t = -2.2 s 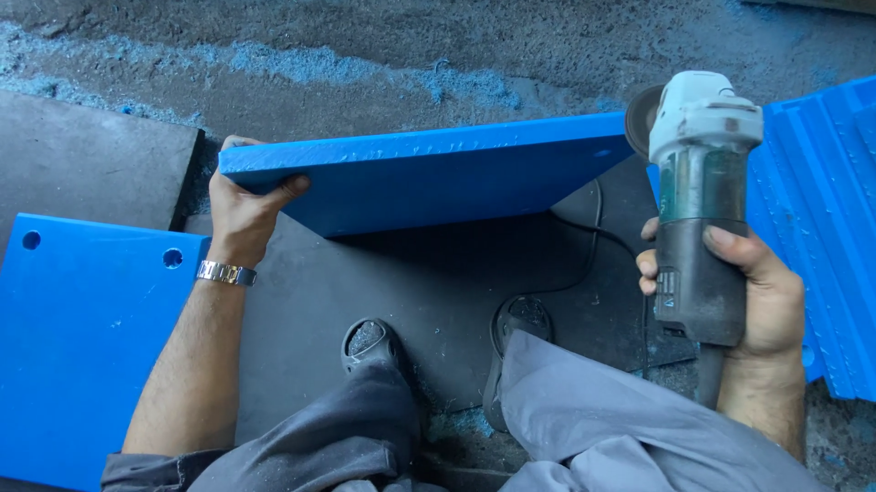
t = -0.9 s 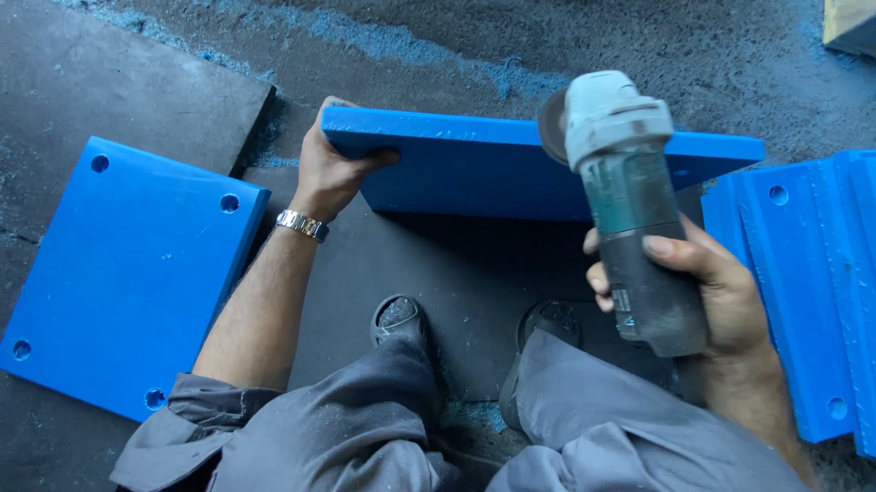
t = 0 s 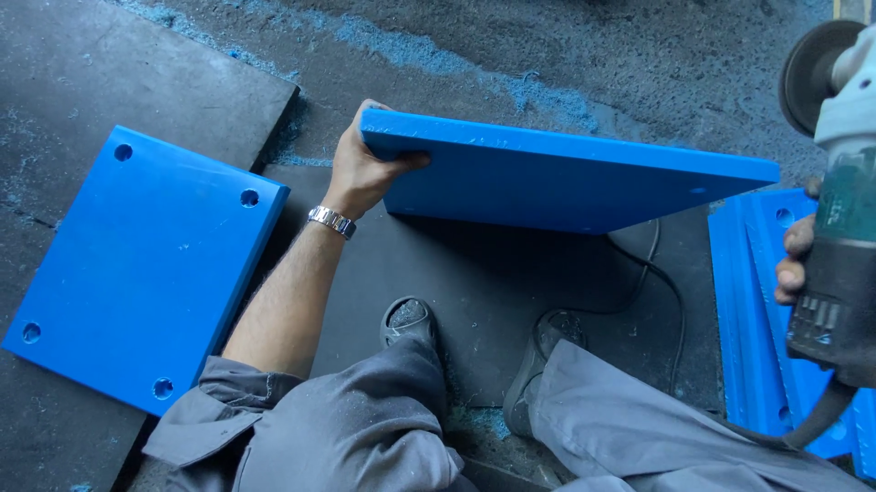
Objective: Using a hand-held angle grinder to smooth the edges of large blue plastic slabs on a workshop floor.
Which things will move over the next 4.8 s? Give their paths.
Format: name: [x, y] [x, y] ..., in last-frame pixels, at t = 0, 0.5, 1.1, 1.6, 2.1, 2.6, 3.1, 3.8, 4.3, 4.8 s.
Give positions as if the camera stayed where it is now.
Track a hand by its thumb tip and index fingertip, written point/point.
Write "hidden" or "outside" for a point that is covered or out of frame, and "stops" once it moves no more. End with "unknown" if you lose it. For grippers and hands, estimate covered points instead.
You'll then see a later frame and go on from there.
blue plastic slab: [547, 175] [548, 177] [543, 176] [592, 178] [509, 193] [507, 195] [499, 199] [482, 202] [565, 196] [552, 192]
angle grinder: [846, 205] [722, 259] [694, 261] [536, 237] [557, 243] [555, 247] [535, 247] [502, 245] [471, 239] [404, 236]
right hand: [818, 240]/[789, 244] [733, 268]/[683, 261] [704, 261]/[660, 245] [523, 252]/[508, 237] [548, 254]/[530, 237] [550, 251]/[528, 242] [523, 258]/[510, 241] [488, 251]/[478, 229] [450, 247]/[445, 225] [408, 233]/[389, 218]

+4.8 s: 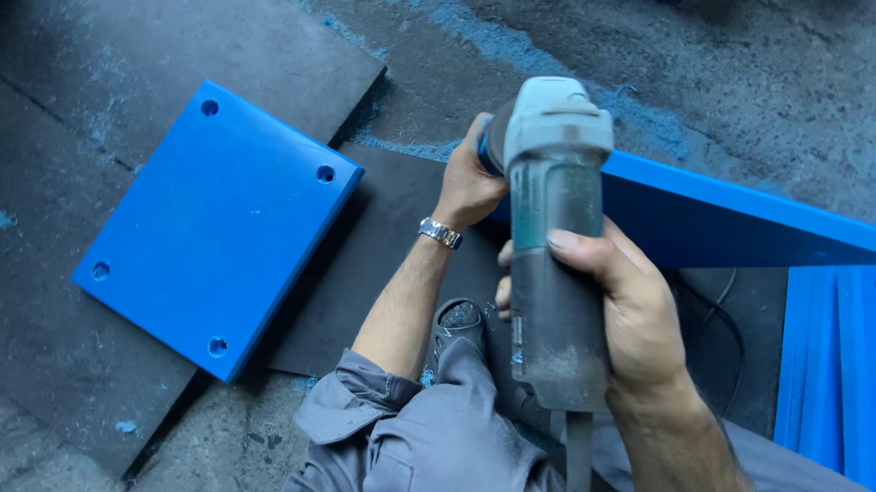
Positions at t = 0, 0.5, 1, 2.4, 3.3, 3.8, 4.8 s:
blue plastic slab: [671, 216] [666, 209] [633, 206] [651, 218] [723, 192] [700, 181] [703, 182]
angle grinder: [556, 235] [831, 286] [817, 296] outside outside outside outside
left hand: [535, 173]/[514, 131] [533, 172]/[518, 135] [519, 171]/[509, 130] [854, 273]/outside [617, 139]/[605, 98] [597, 131]/[587, 99] [603, 134]/[579, 99]
right hand: [571, 234]/[534, 213] outside/[782, 261] [871, 299]/[796, 278] outside outside outside outside

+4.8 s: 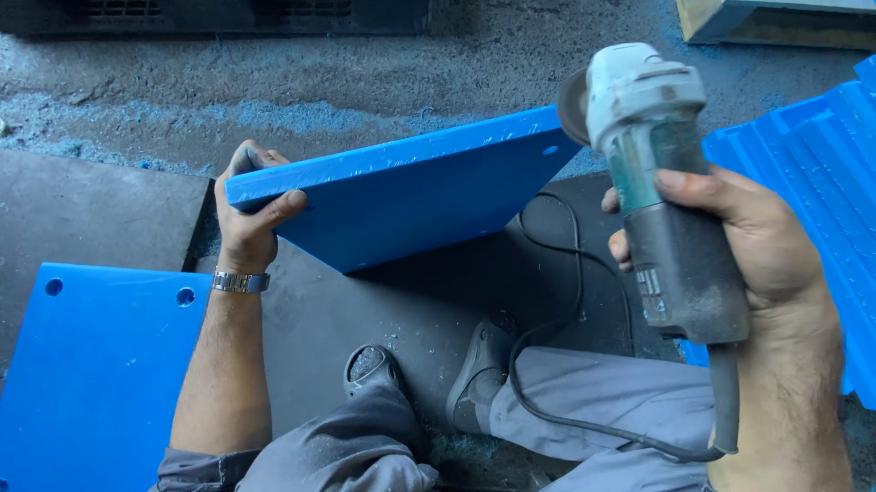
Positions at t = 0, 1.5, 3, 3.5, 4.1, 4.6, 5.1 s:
blue plastic slab: [422, 191] [398, 206] [467, 172] [399, 213] [412, 205] [414, 204] [449, 187]
angle grinder: [664, 191] [484, 233] [380, 257] [392, 270] [497, 224] [500, 227] [339, 281]
left hand: [302, 199]/[283, 176] [318, 205]/[284, 174] [327, 221]/[299, 185] [330, 223]/[305, 189] [328, 220]/[297, 195] [329, 219]/[297, 201] [334, 228]/[308, 198]
right hand: [666, 178]/[623, 180] [480, 226]/[464, 214] [359, 243]/[364, 243] [382, 251]/[372, 250] [515, 186]/[471, 191] [518, 195]/[471, 205] [339, 245]/[313, 279]

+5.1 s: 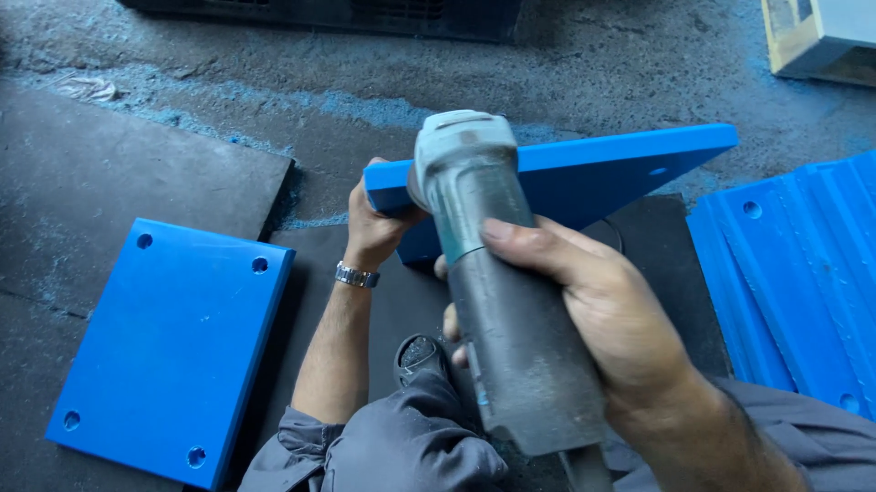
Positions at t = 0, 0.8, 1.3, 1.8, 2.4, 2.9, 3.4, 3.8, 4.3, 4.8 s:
blue plastic slab: [547, 189] [511, 190] [510, 189] [509, 191] [507, 191] [559, 196] [508, 182] [589, 150] [504, 212] [504, 219]
angle grinder: [493, 257] outside [819, 215] [770, 211] [778, 220] outside outside outside [825, 249] [821, 260]
left hand: [432, 215]/[411, 185] [416, 200]/[394, 179] [420, 205]/[394, 184] [417, 205]/[391, 178] [418, 202]/[395, 181] [475, 187]/[451, 151] [696, 150]/[690, 118] [625, 80]/[583, 35] [358, 196]/[353, 193] [342, 192]/[345, 193]
right hand: [508, 223]/[459, 253] outside/[816, 268] [844, 184]/[764, 204] [787, 179]/[727, 188] [801, 189]/[743, 197] outside outside outside/[867, 228] [833, 239]/[772, 253] [816, 254]/[764, 255]

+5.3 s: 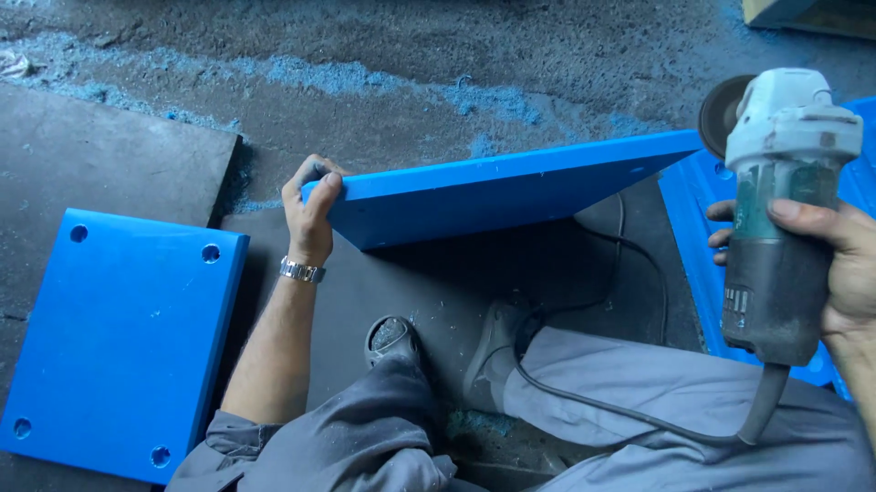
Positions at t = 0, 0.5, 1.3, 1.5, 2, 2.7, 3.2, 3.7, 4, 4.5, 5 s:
blue plastic slab: [486, 194] [488, 194] [479, 196] [477, 202] [466, 199] [497, 196] [494, 204] [493, 203] [493, 203] [494, 198] [476, 194]
angle grinder: [783, 216] [757, 213] [629, 243] [676, 240] [529, 247] [423, 267] [363, 275] [371, 291] [403, 292] [382, 293] [667, 219]
left hand: [333, 184]/[339, 184] [322, 179]/[334, 181] [322, 184]/[333, 185] [322, 188]/[333, 188] [366, 216]/[339, 184] [373, 226]/[351, 199] [368, 227]/[348, 194] [364, 222]/[345, 190] [372, 227]/[350, 206] [370, 223]/[353, 198] [371, 217]/[355, 195]
right hand: [784, 206]/[734, 195] [758, 194]/[723, 196] [616, 234]/[598, 225] [670, 220]/[645, 215] [511, 240]/[503, 228] [399, 270]/[403, 250] [329, 279]/[345, 258] [337, 295]/[352, 272] [374, 284]/[380, 265] [369, 260]/[361, 268] [692, 179]/[642, 183]

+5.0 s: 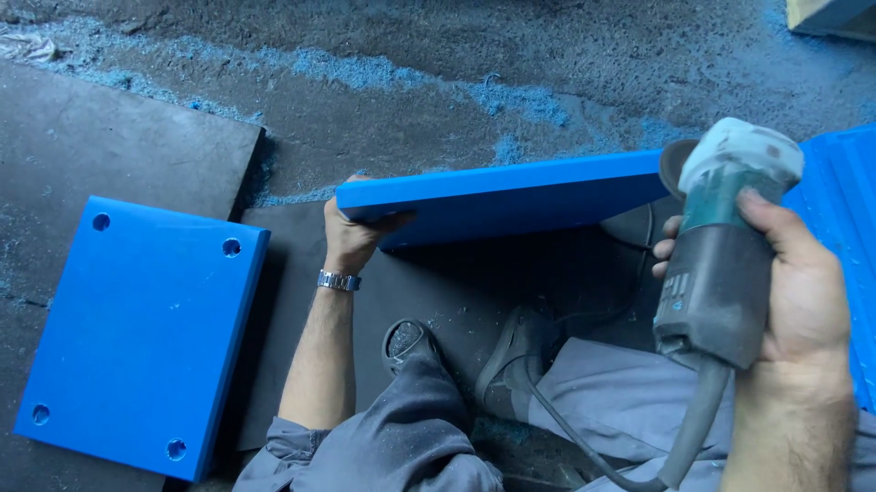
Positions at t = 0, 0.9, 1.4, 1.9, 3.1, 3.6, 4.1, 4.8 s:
blue plastic slab: [513, 198] [581, 191] [525, 192] [552, 191] [613, 152] [557, 168] [535, 173] [598, 175]
angle grinder: [725, 235] [558, 281] outside [864, 333] outside outside outside [573, 263]
left hand: [406, 218]/[391, 194] [403, 215]/[389, 190] [401, 214]/[379, 190] [541, 185]/[534, 155] [515, 129]/[487, 81] [439, 180]/[413, 144] [428, 168]/[404, 132] [430, 179]/[399, 140]
right hand: [758, 196]/[697, 197] [565, 244]/[532, 257] outside/[844, 234] outside/[828, 298] outside/[874, 301] outside/[832, 299] outside/[805, 266] [570, 233]/[533, 228]

